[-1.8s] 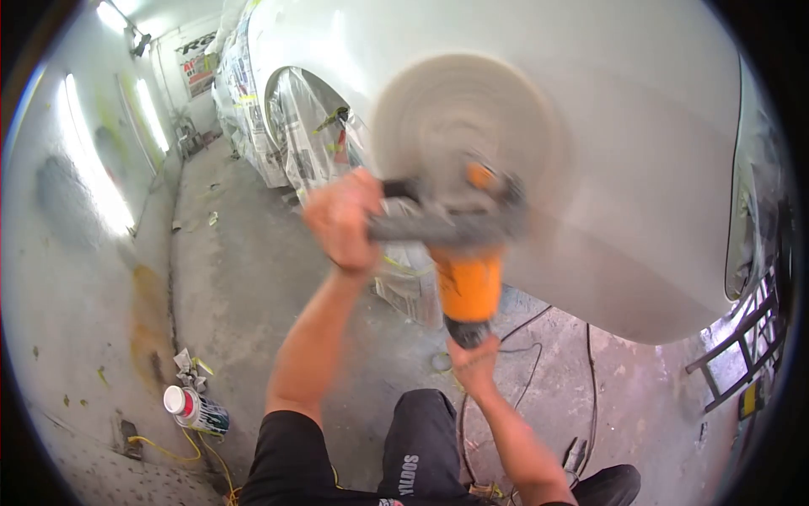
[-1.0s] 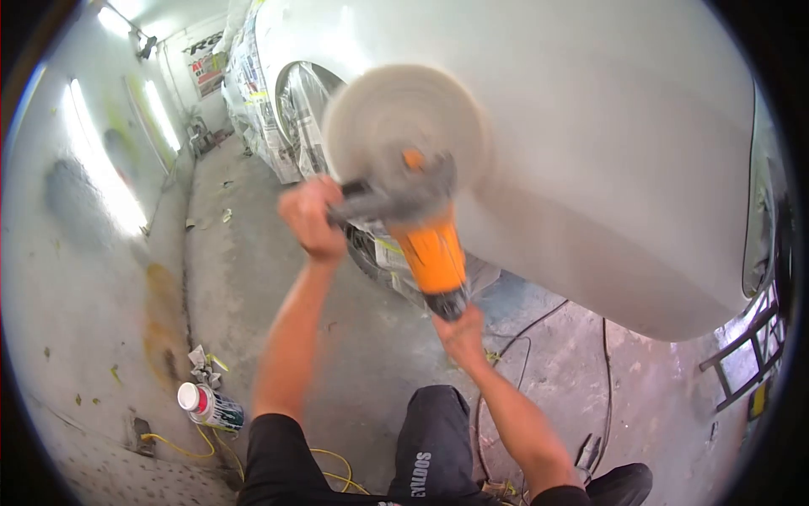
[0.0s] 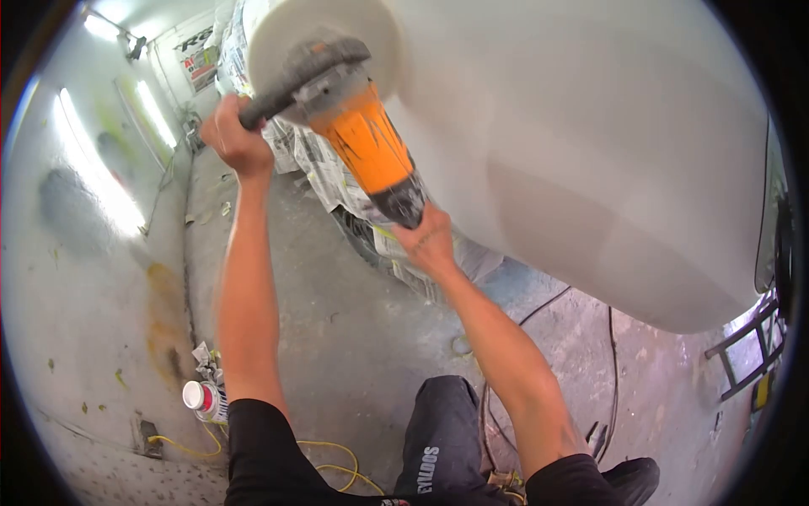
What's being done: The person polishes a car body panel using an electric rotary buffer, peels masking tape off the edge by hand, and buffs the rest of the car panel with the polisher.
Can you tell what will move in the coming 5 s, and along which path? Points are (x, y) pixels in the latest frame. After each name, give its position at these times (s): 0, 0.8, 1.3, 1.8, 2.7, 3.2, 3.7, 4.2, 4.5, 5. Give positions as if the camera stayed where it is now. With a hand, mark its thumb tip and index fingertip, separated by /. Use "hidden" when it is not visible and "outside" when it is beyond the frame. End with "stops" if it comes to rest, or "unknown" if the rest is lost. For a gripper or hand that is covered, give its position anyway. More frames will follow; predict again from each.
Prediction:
orange electric rotary polisher: (348, 120) (357, 141) (363, 138) (429, 234) (543, 244) (564, 235) (630, 243) (658, 306) (657, 350) (595, 327)
left hand: (251, 105)/(243, 96) (257, 128)/(254, 123) (258, 118)/(258, 113) (332, 226)/(342, 237) (432, 210)/(434, 230) (406, 172)/(439, 208) (586, 154)/(569, 228) (701, 317)/(657, 328) (661, 386)/(636, 385) (478, 305)/(503, 320)
right hand: (395, 224)/(413, 208) (405, 242)/(422, 222) (400, 237)/(414, 224) (440, 300)/(448, 286) (503, 337)/(512, 330) (555, 350)/(566, 328) (595, 360)/(605, 336) (600, 397)/(614, 373) (614, 432)/(625, 410) (573, 437)/(587, 415)

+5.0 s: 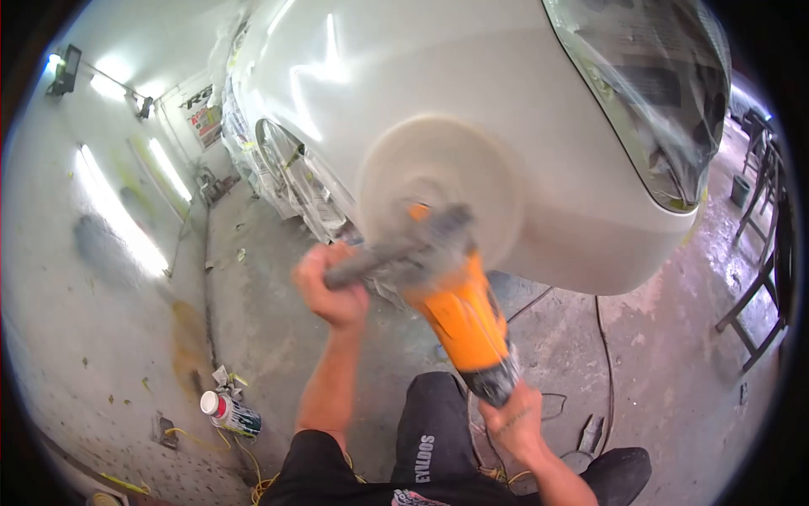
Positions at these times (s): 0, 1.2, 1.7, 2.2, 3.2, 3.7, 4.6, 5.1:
orange electric rotary polisher: (442, 278) (334, 185) (431, 250) (324, 164) (371, 203) (313, 164) (360, 190) (346, 182)
left hand: (306, 252)/(331, 264) (241, 191)/(258, 191) (290, 210)/(317, 228) (228, 169)/(245, 171) (247, 179)/(266, 183) (225, 165)/(242, 169) (238, 167)/(259, 183) (240, 174)/(259, 180)
right hand: (482, 397)/(498, 377) (418, 281)/(432, 266) (445, 367)/(466, 344) (403, 266)/(421, 254) (421, 319)/(437, 296) (394, 259)/(407, 247) (410, 312)/(424, 291) (413, 301)/(430, 281)

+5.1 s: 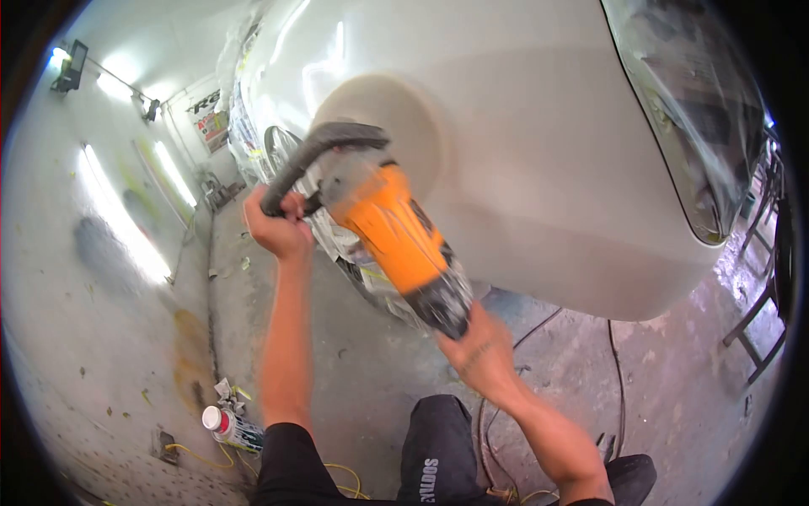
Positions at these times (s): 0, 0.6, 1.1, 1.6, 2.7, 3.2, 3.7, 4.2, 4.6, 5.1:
orange electric rotary polisher: (374, 202) (314, 174) (441, 149) (355, 168) (603, 347) (514, 306) (594, 327) (376, 217) (527, 278) (379, 208)
left hand: (253, 188)/(274, 196) (227, 175)/(241, 177) (232, 85)/(265, 96) (242, 159)/(256, 160) (519, 384)/(531, 392) (359, 320)/(393, 344) (470, 366)/(495, 378) (278, 226)/(288, 228) (380, 283)/(388, 292) (274, 216)/(281, 217)
right hand: (444, 333)/(461, 311) (395, 268)/(409, 252) (472, 331)/(486, 305) (439, 297)/(455, 285) (595, 444)/(608, 413) (576, 413)/(586, 386) (591, 438)/(596, 426) (479, 321)/(493, 301) (548, 405)/(555, 395) (471, 320)/(483, 298)

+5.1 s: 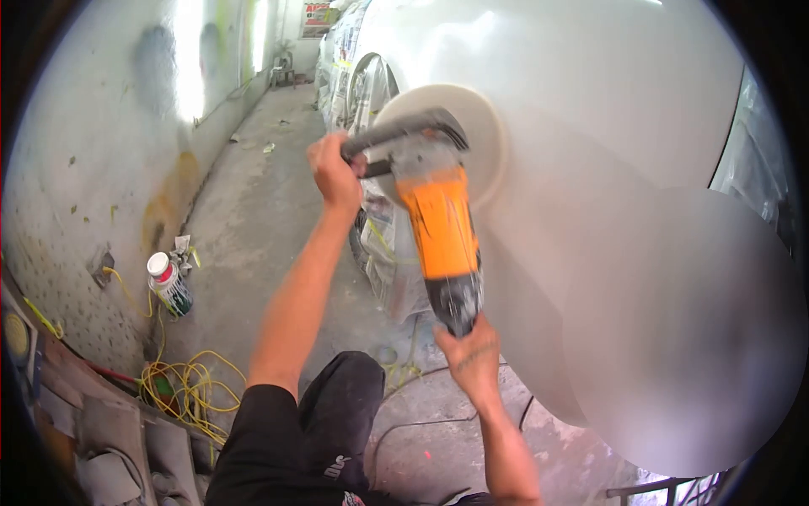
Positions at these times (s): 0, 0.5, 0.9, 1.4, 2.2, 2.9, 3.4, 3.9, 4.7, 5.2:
orange electric rotary polisher: (432, 190) (513, 305) (565, 166) (618, 208) (557, 266) (520, 253) (529, 415) (535, 357) (508, 370) (507, 377)
left hand: (341, 134)/(346, 139) (387, 216)/(407, 237) outside/(429, 29) outside (401, 81)/(426, 131) (390, 166)/(405, 208) (487, 392)/(475, 399) (448, 298)/(455, 334) (402, 333)/(412, 364) (403, 342)/(414, 368)
right hand: (440, 326)/(460, 315) (457, 426)/(476, 411) (495, 358)/(524, 333) (501, 387)/(514, 368) (492, 424)/(517, 397) (498, 404)/(522, 389) (476, 478)/(502, 459) (486, 465)/(511, 443) (491, 491)/(515, 471) (490, 495)/(517, 477)

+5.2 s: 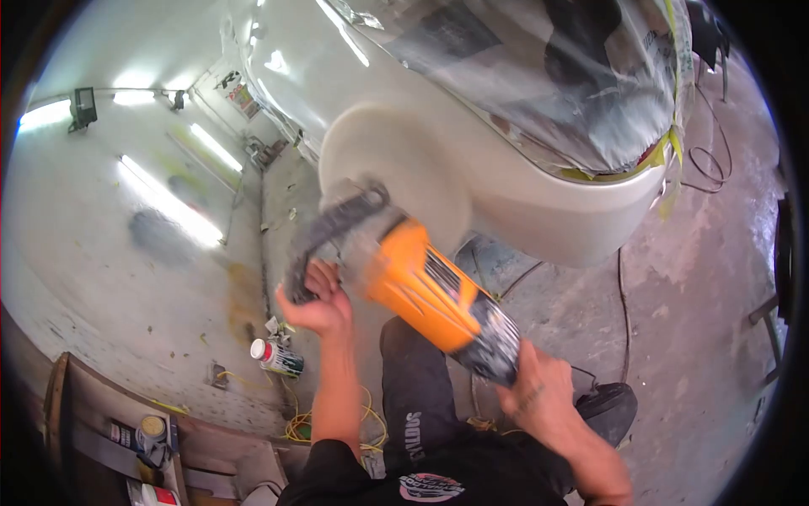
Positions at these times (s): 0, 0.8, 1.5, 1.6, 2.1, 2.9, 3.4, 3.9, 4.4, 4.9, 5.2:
orange electric rotary polisher: (394, 259) (402, 267) (444, 309) (471, 335) (411, 276) (377, 230) (275, 159) (271, 152) (233, 100) (236, 86) (243, 106)
left hand: (281, 278)/(310, 290) (282, 282)/(311, 293) (305, 328)/(343, 347) (320, 352)/(362, 371) (288, 296)/(321, 312) (275, 237)/(292, 251) (224, 168)/(230, 172) (238, 173)/(240, 178) (205, 118)/(208, 121) (176, 97)/(175, 112) (201, 113)/(201, 123)
right hand: (500, 385)/(519, 356) (501, 394)/(523, 365) (545, 439)/(570, 411) (559, 458)/(585, 429) (519, 405)/(543, 377) (442, 317)/(452, 294) (316, 219)/(331, 208) (277, 196)/(294, 179) (241, 133)/(253, 120) (265, 208)/(277, 208) (250, 171)/(265, 168)

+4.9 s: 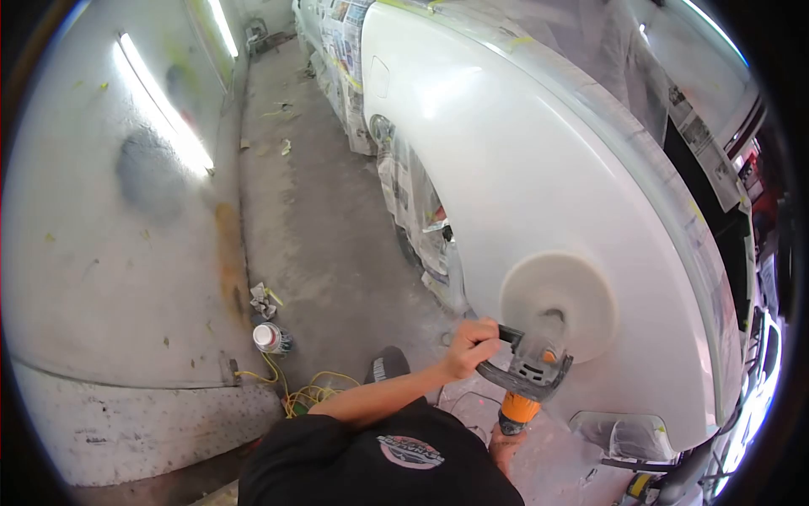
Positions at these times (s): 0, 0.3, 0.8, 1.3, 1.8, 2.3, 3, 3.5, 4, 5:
orange electric rotary polisher: (536, 367) (476, 272) (397, 125) (552, 343) (505, 228) (591, 371) (509, 268) (583, 418) (460, 243) (481, 310)
left hand: (494, 338)/(479, 345) (421, 233)/(412, 243) (345, 98)/(350, 102) (553, 298)/(530, 287) (466, 173)/(462, 181) (611, 364)/(591, 350) (495, 242)/(475, 245) (589, 449)/(581, 427) (434, 231)/(424, 227) (476, 336)/(465, 323)
right hand: (499, 419)/(504, 420) (458, 345)/(469, 347) (411, 202)/(427, 200) (467, 358)/(478, 364) (449, 303)/(463, 301) (496, 382)/(500, 384) (456, 329)/(474, 327) (490, 384)/(492, 383) (417, 284)/(430, 288) (412, 299)/(422, 303)

